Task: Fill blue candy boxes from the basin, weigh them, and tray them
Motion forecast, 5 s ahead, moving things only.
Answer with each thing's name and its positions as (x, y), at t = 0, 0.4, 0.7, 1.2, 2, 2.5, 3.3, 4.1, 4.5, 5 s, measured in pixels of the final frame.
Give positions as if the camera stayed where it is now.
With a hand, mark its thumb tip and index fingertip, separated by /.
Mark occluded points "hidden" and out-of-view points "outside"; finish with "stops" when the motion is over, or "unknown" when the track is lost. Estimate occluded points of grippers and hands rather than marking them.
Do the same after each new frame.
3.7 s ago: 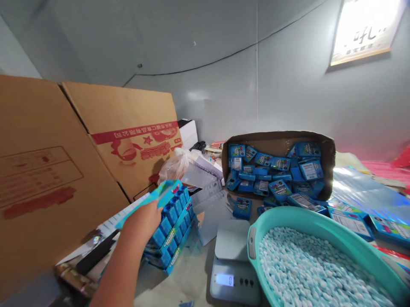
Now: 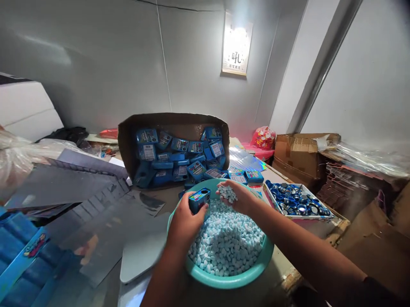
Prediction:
blue candy box: (199, 200) (204, 206) (205, 206) stops
handful of blue and white candies: hidden (218, 177) (218, 182) (217, 183) (217, 186) (216, 187) (215, 188) (213, 189) stops
left hand: (204, 205)/(196, 196) (207, 213)/(202, 203) (209, 214)/(203, 203) (210, 215)/(206, 201) (210, 214)/(207, 198) (210, 213)/(206, 200) stops

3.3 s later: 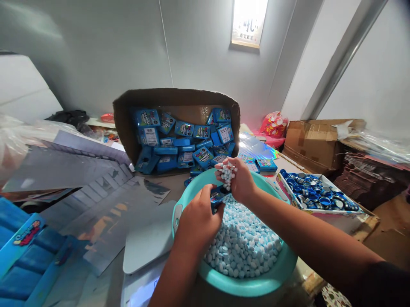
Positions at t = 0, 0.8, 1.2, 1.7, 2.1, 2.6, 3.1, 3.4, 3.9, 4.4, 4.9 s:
blue candy box: (218, 197) (218, 196) (218, 195) (217, 194) (214, 194) (211, 194) (211, 194) (210, 193) stops
handful of blue and white candies: (226, 174) (224, 176) (224, 177) (223, 174) (221, 175) (220, 177) (218, 179) (218, 178) (216, 178) hidden hidden
left hand: (220, 204)/(216, 189) (220, 203)/(216, 190) (219, 202)/(215, 189) (218, 202)/(214, 189) (216, 199)/(210, 186) (214, 198)/(206, 185) (214, 198)/(206, 185) (214, 198)/(205, 185) (213, 198)/(204, 187) stops
right hand: (226, 158)/(225, 164) (224, 160)/(226, 168) (222, 160)/(224, 169) (221, 160)/(221, 170) (220, 160)/(219, 171) (218, 161)/(215, 173) (214, 162)/(209, 180) (214, 161)/(206, 177) (219, 157)/(201, 174) (212, 166)/(195, 185) (220, 161)/(194, 171)

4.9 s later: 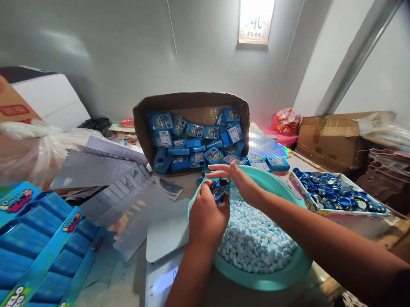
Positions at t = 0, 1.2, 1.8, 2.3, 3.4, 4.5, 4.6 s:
blue candy box: (220, 190) (213, 185) (217, 187) (226, 192) (222, 190) (217, 187) (217, 187)
left hand: (224, 194)/(213, 183) (218, 190)/(206, 177) (220, 191)/(212, 179) (226, 198)/(224, 184) (224, 195)/(220, 182) (222, 191)/(213, 176) (222, 191)/(213, 177)
right hand: (231, 160)/(207, 170) (226, 209)/(230, 202) (234, 197)/(230, 192) (226, 169)/(225, 164) (222, 172)/(221, 180) (233, 224)/(229, 213) (233, 223)/(230, 214)

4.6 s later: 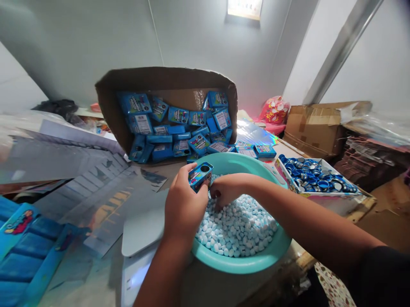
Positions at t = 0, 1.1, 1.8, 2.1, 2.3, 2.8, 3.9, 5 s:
blue candy box: (200, 176) (208, 179) (205, 179) (205, 178) (206, 177) (203, 177) (196, 172) (193, 172)
left hand: (205, 179)/(196, 165) (210, 185)/(209, 174) (208, 185)/(206, 174) (208, 184)/(206, 174) (209, 184)/(206, 174) (206, 183)/(201, 173) (203, 176)/(192, 173) (201, 175)/(181, 160)
right hand: (218, 210)/(215, 203) (206, 156)/(209, 156) (204, 165)/(207, 162) (205, 160)/(207, 163) (206, 163)/(207, 162) (213, 152)/(213, 160) (204, 210)/(215, 200) (202, 199)/(207, 192)

